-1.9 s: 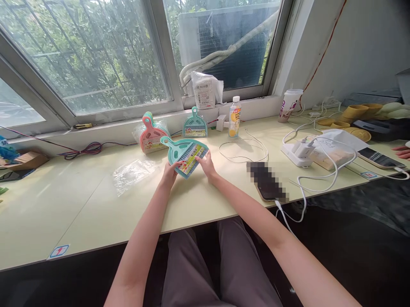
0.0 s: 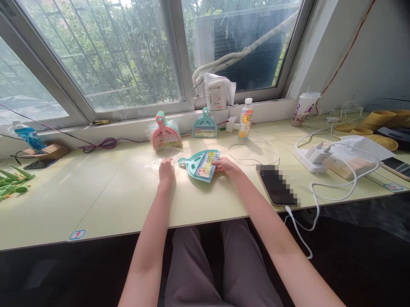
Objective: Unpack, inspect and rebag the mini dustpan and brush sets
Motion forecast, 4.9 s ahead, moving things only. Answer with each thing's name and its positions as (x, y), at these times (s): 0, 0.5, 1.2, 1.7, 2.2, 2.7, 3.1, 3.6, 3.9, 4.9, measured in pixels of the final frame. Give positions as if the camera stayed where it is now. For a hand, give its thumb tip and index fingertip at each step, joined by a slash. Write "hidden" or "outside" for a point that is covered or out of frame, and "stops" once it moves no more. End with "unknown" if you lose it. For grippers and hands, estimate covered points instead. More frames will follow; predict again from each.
teal dustpan and brush set: (202, 165) (198, 160) (201, 148) (202, 148) (202, 147) (202, 150) (204, 146) (203, 147) (193, 159) (203, 146)
colorful paper label: (208, 165) (202, 162) (206, 154) (207, 154) (207, 153) (207, 155) (208, 154) (209, 153) (200, 160) (207, 153)
clear plastic bag: (164, 164) (179, 150) (190, 139) (192, 139) (192, 138) (193, 139) (194, 138) (194, 139) (180, 148) (195, 139)
left hand: (169, 166)/(175, 160) (189, 160)/(193, 154) (194, 155)/(198, 152) (197, 158)/(185, 148) (195, 159)/(195, 158) (196, 161)/(199, 161) (195, 161)/(200, 159) (199, 163)/(204, 160) (197, 159)/(200, 150) (194, 156)/(190, 150)
right hand: (211, 163)/(209, 161) (204, 160)/(205, 158) (207, 152)/(209, 152) (207, 153)/(210, 153) (207, 153)/(211, 152) (207, 154)/(210, 154) (209, 153)/(212, 153) (208, 153)/(211, 153) (199, 160)/(201, 157) (209, 152)/(211, 152)

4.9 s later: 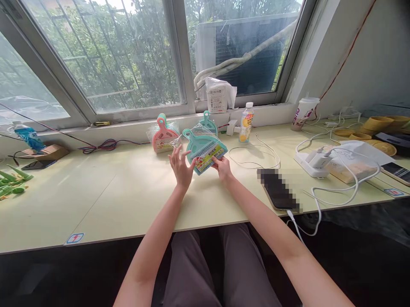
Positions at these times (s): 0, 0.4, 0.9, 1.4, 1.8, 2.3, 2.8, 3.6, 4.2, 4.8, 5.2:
teal dustpan and brush set: (205, 149) (207, 148) (206, 149) (204, 150) (206, 151) (192, 154) (196, 158) (200, 161) (207, 151) (196, 149) (187, 151)
colorful paper label: (209, 156) (210, 156) (209, 155) (208, 157) (210, 158) (195, 159) (199, 162) (203, 169) (208, 158) (196, 157) (188, 158)
clear plastic bag: (198, 142) (200, 140) (200, 142) (203, 148) (206, 152) (192, 157) (194, 160) (200, 163) (206, 153) (196, 150) (187, 151)
left hand: (196, 158)/(192, 153) (198, 161)/(199, 162) (190, 153)/(192, 150) (197, 156)/(199, 153) (201, 160)/(202, 157) (185, 160)/(188, 157) (190, 164)/(191, 162) (197, 169)/(197, 163) (199, 162)/(199, 158) (182, 160)/(176, 150) (174, 162)/(174, 160)
right hand: (211, 155)/(213, 155) (212, 154)/(215, 155) (211, 155)/(214, 155) (211, 156)/(213, 155) (212, 156)/(213, 156) (219, 159)/(214, 154) (212, 156)/(212, 157) (214, 160)/(212, 157) unknown

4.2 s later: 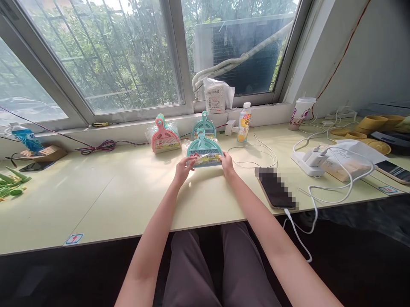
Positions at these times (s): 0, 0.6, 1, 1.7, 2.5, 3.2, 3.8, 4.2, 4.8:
teal dustpan and brush set: (204, 151) (194, 149) (185, 151) (162, 141) stops
colorful paper label: (206, 158) (194, 157) (186, 158) (164, 148) stops
clear plastic bag: (204, 153) (194, 150) (185, 152) (162, 141) stops
teal mini dustpan: (204, 125) (204, 125) (204, 125) (204, 125) (199, 129) (196, 140) (192, 156) (190, 151) (194, 154)
teal mini brush: (204, 124) (204, 124) (204, 124) (204, 124) (200, 128) (196, 140) (190, 154) (189, 150) (192, 154)
colorful paper label: (209, 134) (209, 134) (209, 134) (209, 134) (200, 136) (197, 149) (193, 165) (194, 159) (200, 158)
clear plastic bag: (205, 126) (205, 126) (205, 126) (205, 126) (199, 130) (195, 144) (190, 159) (189, 156) (188, 162)
left hand: (197, 162)/(197, 158) (180, 160)/(174, 150) (173, 162)/(173, 160) (152, 152)/(151, 149) (156, 151)/(147, 146) (151, 148)/(141, 142) (183, 156)/(183, 156) (181, 155)/(180, 154) (178, 155)/(181, 159)

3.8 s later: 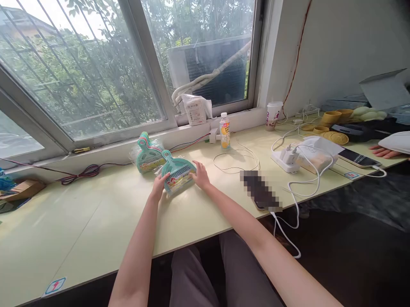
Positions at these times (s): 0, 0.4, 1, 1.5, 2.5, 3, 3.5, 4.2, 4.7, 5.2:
teal mini dustpan: (177, 172) (174, 168) (179, 170) (190, 159) (174, 175) (184, 180) (180, 180) (174, 187) (175, 187) (199, 183)
teal mini brush: (176, 171) (174, 167) (178, 169) (189, 158) (174, 174) (183, 178) (195, 177) (209, 176) (209, 176) (196, 183)
colorful paper label: (180, 181) (180, 175) (186, 173) (194, 164) (206, 160) (208, 167) stops
clear plastic bag: (177, 175) (175, 172) (175, 177) (125, 186) (124, 197) stops
left hand: (170, 172)/(171, 172) (168, 172)/(167, 171) (165, 172)/(169, 175) (132, 177)/(135, 174) (164, 173)/(167, 172) (176, 171)/(181, 173) (170, 172)/(174, 174) (162, 182)/(163, 183) (161, 182)/(160, 186) (186, 183)/(184, 190)
right hand: (190, 172)/(189, 165) (183, 175)/(187, 184) (188, 169)/(193, 165) (199, 163)/(202, 160) (212, 160)/(208, 162) (187, 168)/(187, 171) unknown

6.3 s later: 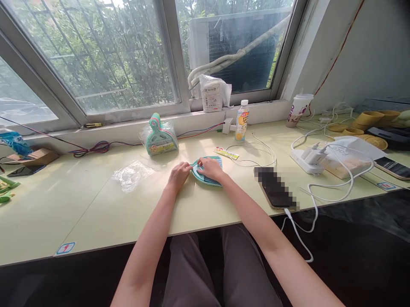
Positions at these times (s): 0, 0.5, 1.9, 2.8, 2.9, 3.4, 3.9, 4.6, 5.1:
teal mini dustpan: (206, 171) (197, 164) (185, 159) (183, 157) (184, 157) (186, 159) (187, 159) (188, 157) (191, 156)
teal mini brush: (205, 171) (197, 164) (184, 159) (182, 156) (183, 156) (184, 158) (186, 158) (187, 156) (190, 155)
colorful paper label: (227, 153) (227, 153) (188, 165) (190, 162) (191, 163) (191, 166) (194, 165) (194, 162) (200, 161)
left hand: (187, 169)/(193, 170) (191, 162)/(191, 162) (180, 160)/(182, 160) (184, 162)/(180, 157) (184, 163)/(180, 158) (186, 165)/(181, 159) (188, 165)/(184, 159) (180, 157)/(182, 157) (156, 173)/(158, 170)
right hand: (199, 169)/(198, 165) (211, 152)/(209, 149) (194, 164)/(190, 167) (198, 157)/(198, 151) (201, 154)/(203, 152) (200, 153)/(201, 155) (205, 154)/(206, 155) (195, 160)/(195, 160) (198, 158)/(200, 158)

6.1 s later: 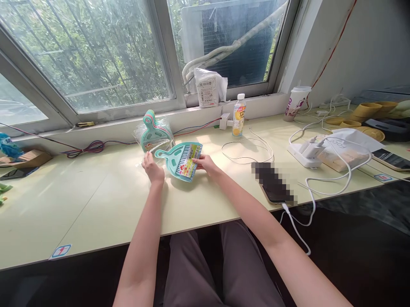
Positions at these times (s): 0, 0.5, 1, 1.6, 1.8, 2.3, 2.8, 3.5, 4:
teal mini dustpan: (181, 160) (189, 154) (187, 151) (187, 148) (189, 147) (188, 149) (186, 154) (185, 153) (178, 161)
teal mini brush: (180, 159) (188, 153) (186, 150) (185, 148) (187, 147) (187, 148) (185, 152) (184, 150) (175, 154)
colorful paper label: (190, 162) (195, 157) (194, 155) (193, 155) (195, 153) (195, 154) (193, 157) (193, 156) (189, 158)
clear plastic bag: (156, 153) (170, 144) (168, 140) (171, 141) (175, 141) (174, 143) (171, 149) (171, 149) (166, 157)
left hand: (157, 166)/(153, 151) (175, 165)/(179, 150) (158, 151)/(162, 148) (180, 156)/(183, 152) (183, 156)/(187, 151) (175, 153)/(166, 149) (181, 161)/(187, 156) (186, 165)/(192, 153) (183, 161)/(184, 149)
right hand: (191, 159)/(192, 158) (196, 156)/(197, 155) (195, 154)/(196, 154) (192, 154)/(195, 154) (195, 152)/(197, 153) (193, 154)/(196, 153) (190, 157)/(193, 156) (190, 157)/(193, 156) (184, 162)/(186, 160)

